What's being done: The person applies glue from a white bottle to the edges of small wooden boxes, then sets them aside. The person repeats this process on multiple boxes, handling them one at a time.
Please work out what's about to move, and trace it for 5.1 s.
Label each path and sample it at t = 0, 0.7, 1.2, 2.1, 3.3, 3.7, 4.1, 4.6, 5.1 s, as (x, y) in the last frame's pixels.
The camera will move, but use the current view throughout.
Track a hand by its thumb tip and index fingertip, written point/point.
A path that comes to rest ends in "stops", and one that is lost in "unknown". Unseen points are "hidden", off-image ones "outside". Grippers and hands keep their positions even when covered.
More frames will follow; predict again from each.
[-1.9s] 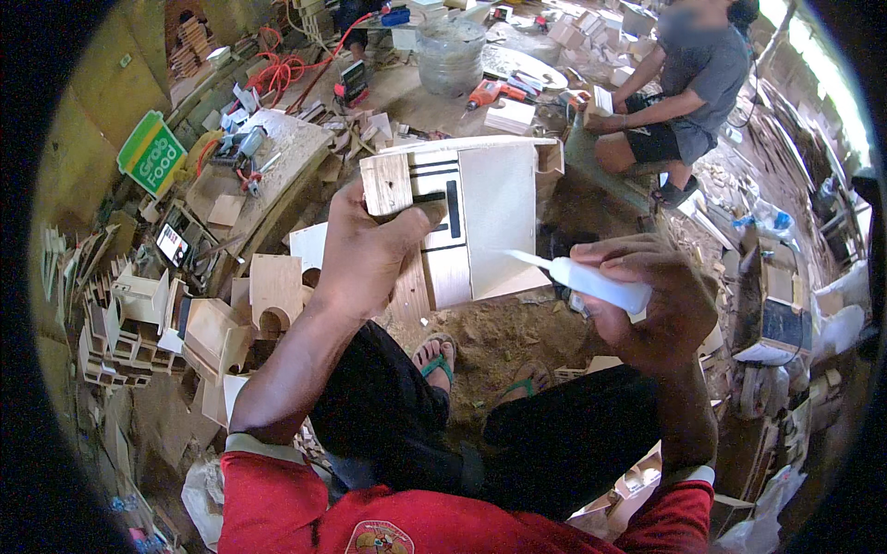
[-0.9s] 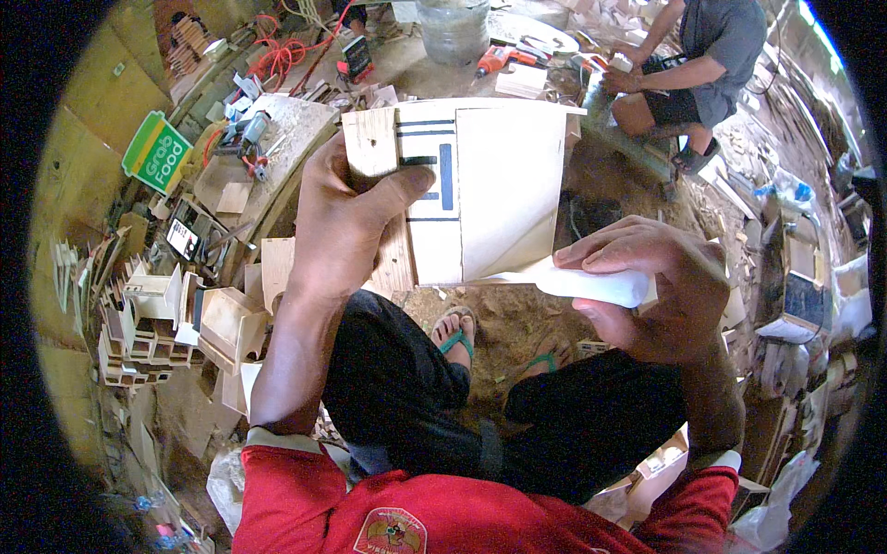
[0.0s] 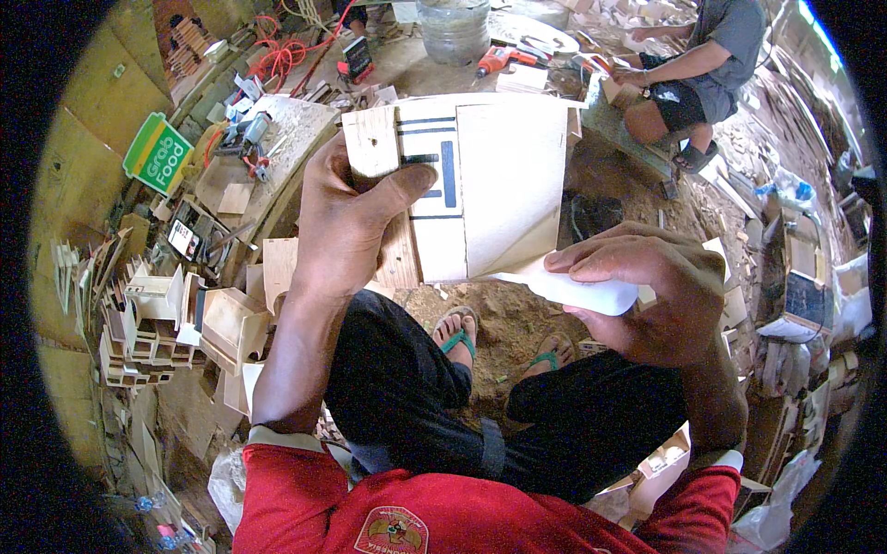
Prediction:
white glue bottle: (582, 291) (594, 286) (557, 314) (572, 293) hidden hidden hidden hidden (729, 209)
left hand: (427, 168)/(419, 137) (423, 161)/(416, 130) (423, 155)/(416, 132) (437, 168)/(427, 146) (512, 188)/(507, 190) unknown
right hand: (570, 296)/(586, 269) (584, 290)/(605, 263) (561, 318)/(570, 294) (582, 306)/(593, 268) unknown

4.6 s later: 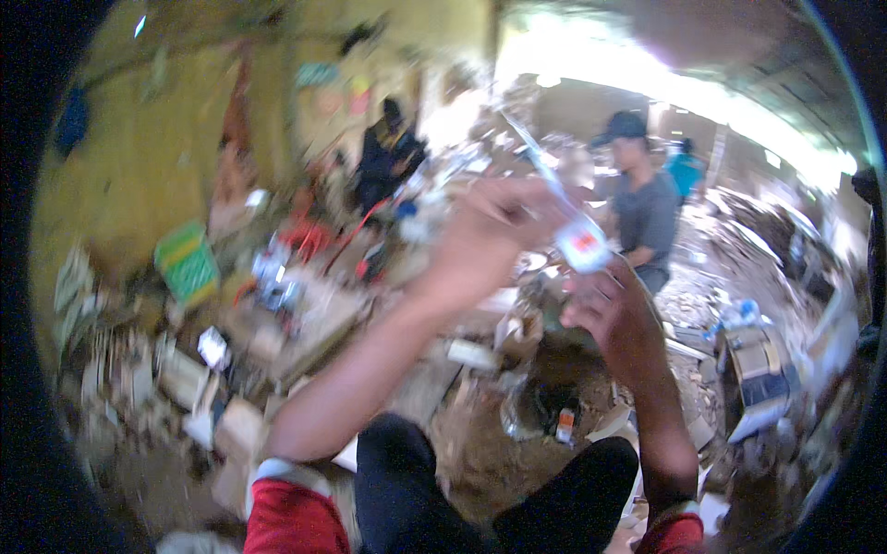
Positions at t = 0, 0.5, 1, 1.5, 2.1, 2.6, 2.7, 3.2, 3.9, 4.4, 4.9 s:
white glue bottle: (581, 242) (628, 348) (635, 354) (629, 337) (529, 367) (571, 350) (567, 354) (558, 362) (560, 364) (548, 376) (537, 385)
wooden box with brown band and black lines: (314, 407) (314, 407) (318, 414) (310, 370) (475, 354) (497, 381) (497, 381) (498, 382) (500, 381) (459, 350) (465, 348)
left hand: (562, 218)/(572, 214) (356, 434)/(356, 426) (348, 437)/(329, 430) (292, 370)/(296, 360) (446, 334)/(448, 326) (481, 365)/(477, 354) (481, 367)/(476, 355) (482, 368)/(478, 355) (484, 369)/(480, 354) (453, 344)/(445, 330) (458, 340)/(449, 322)
right hand: (592, 309)/(584, 284) (619, 371)/(622, 352) (636, 375)/(637, 354) (618, 359)/(622, 343) (534, 371)/(528, 363) (565, 354)/(571, 343) (561, 358)/(568, 346) (551, 368)/(557, 351) (556, 367)/(563, 356) (548, 382)/(552, 368) (534, 393)/(538, 375)

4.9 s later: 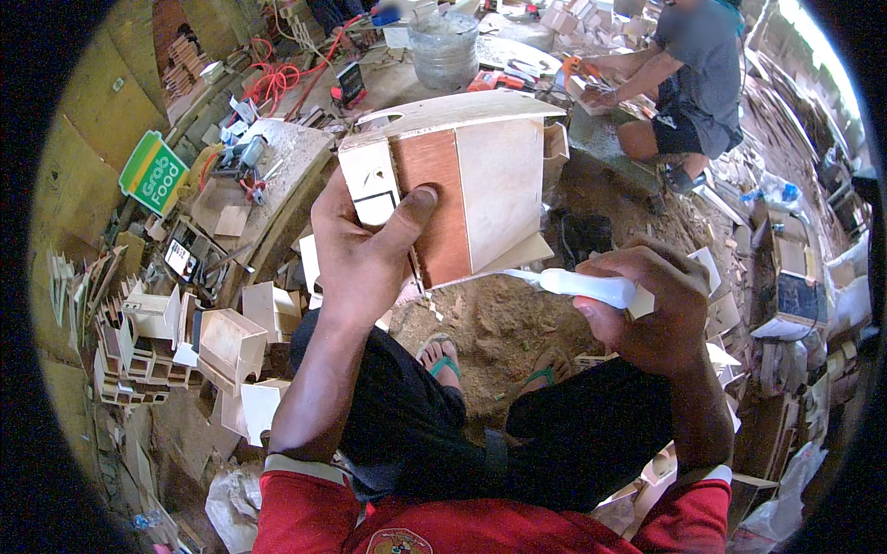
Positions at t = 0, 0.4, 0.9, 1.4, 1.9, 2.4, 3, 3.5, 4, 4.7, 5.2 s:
white glue bottle: (589, 287) (581, 291) (615, 272) (604, 287) (593, 297) (582, 314) (598, 299) (679, 256) (728, 321) (700, 264) (702, 237)
wooden box with brown band and black lines: (450, 194) (456, 194) (451, 202) (461, 209) (463, 211) (466, 212) (474, 217) (498, 310) (511, 367) stops
wooden box with brown band: (310, 260) (310, 260) (310, 260) (310, 260) (310, 260) (310, 260) (310, 260) (310, 260) (310, 260) (327, 264) (314, 239)
left hand: (428, 188)/(409, 152) (433, 189)/(413, 154) (425, 191)/(414, 171) (431, 188)/(422, 163) (434, 190)/(425, 163) (440, 194)/(431, 165) (455, 200)/(447, 183) (565, 273)/(565, 266) (497, 254)/(491, 243) (366, 272)/(322, 276) (292, 252)/(288, 250)
right hand: (582, 300)/(594, 267) (575, 304)/(587, 273) (609, 280)/(621, 253) (591, 301)/(609, 265) (588, 306)/(603, 275) (575, 324)/(589, 295) (591, 295)/(611, 277) (669, 270)/(690, 244) (719, 346)/(749, 285) (678, 270)/(702, 240) (696, 243)/(703, 224)

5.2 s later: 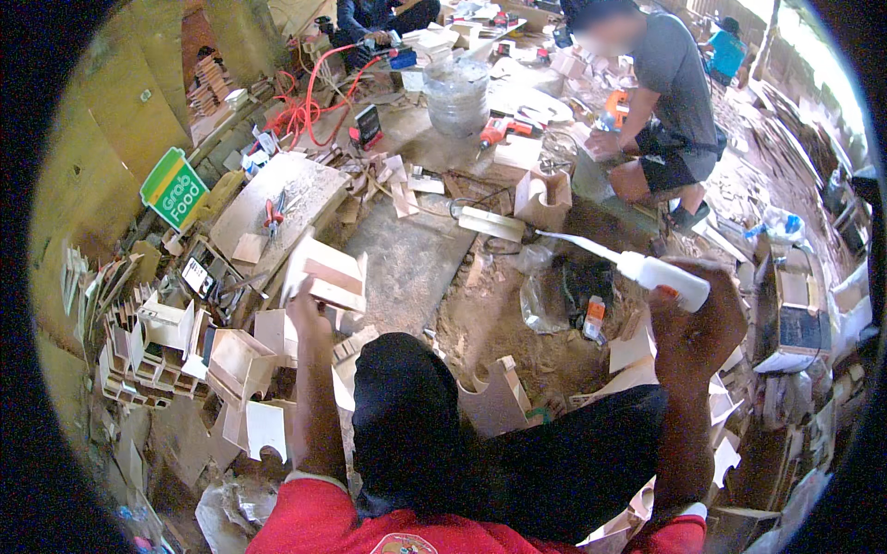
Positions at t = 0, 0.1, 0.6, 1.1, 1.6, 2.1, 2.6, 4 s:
white glue bottle: (665, 281) (673, 279) (661, 271) (611, 300) (584, 311) (581, 315) (597, 297) (542, 336)
wooden box with brown band: (327, 274) (305, 269) (351, 184) (474, 298) (476, 306) (476, 307) (446, 291) (428, 274)
left hand: (306, 284)/(302, 282) (290, 302)/(284, 291) (327, 228)/(330, 216) (423, 286)/(428, 260) (424, 300)/(429, 264) (424, 307)/(429, 263) (410, 278)/(406, 252) (382, 267)/(376, 246)
right hand: (657, 287)/(668, 269) (662, 286)/(673, 266) (654, 278)/(661, 257) (604, 306)/(622, 276) (579, 317)/(594, 290) (567, 341)/(587, 292) (589, 310)/(601, 286) (539, 348)/(547, 325)

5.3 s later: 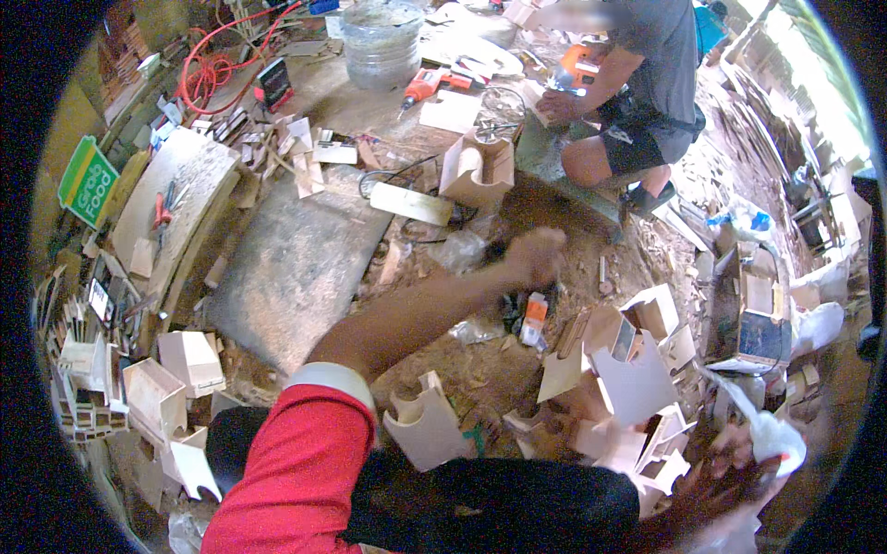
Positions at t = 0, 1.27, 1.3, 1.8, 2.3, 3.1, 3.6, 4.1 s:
white glue bottle: (773, 438) (735, 513) (732, 520) outside outside outside outside outside
plain pale wooden box: (475, 170) (289, 516) (302, 530) outside outside outside outside hidden
left hand: (559, 257)/(560, 248) (277, 416)/(276, 345) (284, 442)/(283, 371) (355, 522)/(357, 456) (359, 516)/(362, 460) (269, 418)/(260, 380) (271, 435)/(264, 397) (273, 441)/(262, 399)
right hand: (770, 455)/(775, 432) (720, 543)/(746, 475) (710, 553)/(741, 484) outside outside outside outside/(498, 553) outside

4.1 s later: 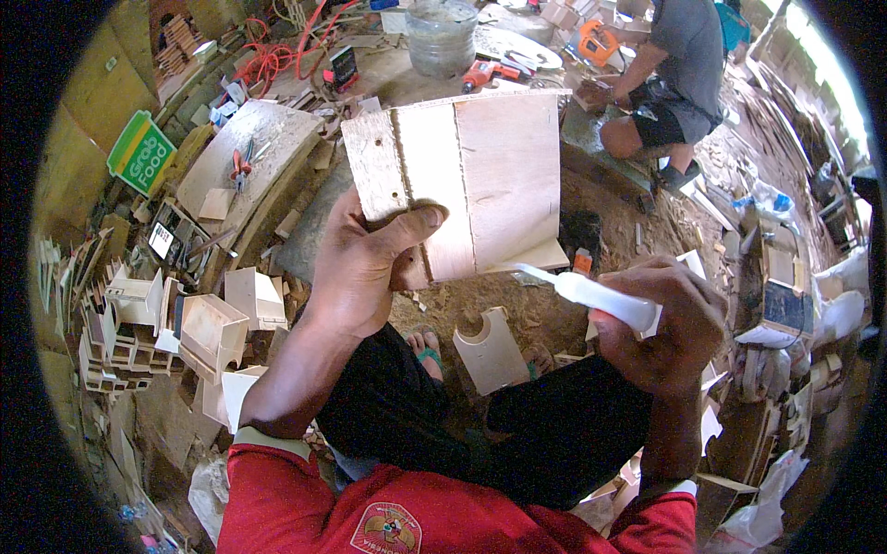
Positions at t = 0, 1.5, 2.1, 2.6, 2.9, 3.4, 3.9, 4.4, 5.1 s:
white glue bottle: (607, 302) (590, 313) (583, 293) (604, 322) (686, 268) (739, 225) (738, 234) (751, 280) (724, 270)
wooden box with brown band and black lines: (489, 352) (489, 352) (489, 352) (489, 352) (489, 352) (500, 355) (501, 335) (469, 267) (519, 242)
plain pale wooden box: (457, 187) (472, 202) (506, 199) (717, 385) (698, 361) (653, 310) (587, 245) stops
left hand: (437, 217)/(432, 191) (449, 221)/(441, 201) (473, 178)/(471, 156) (580, 245)/(573, 239) (449, 311)/(448, 288) (482, 372)/(485, 336) (493, 367)/(492, 305) (344, 331)/(390, 191) (425, 330)/(451, 154)
right hand: (592, 309)/(617, 281) (584, 323)/(601, 291) (532, 373)/(606, 314) (542, 434)/(621, 360) (709, 271)/(719, 247) (725, 228)/(733, 218) (727, 237)/(742, 222) (756, 287)/(752, 255) (721, 267)/(727, 253)

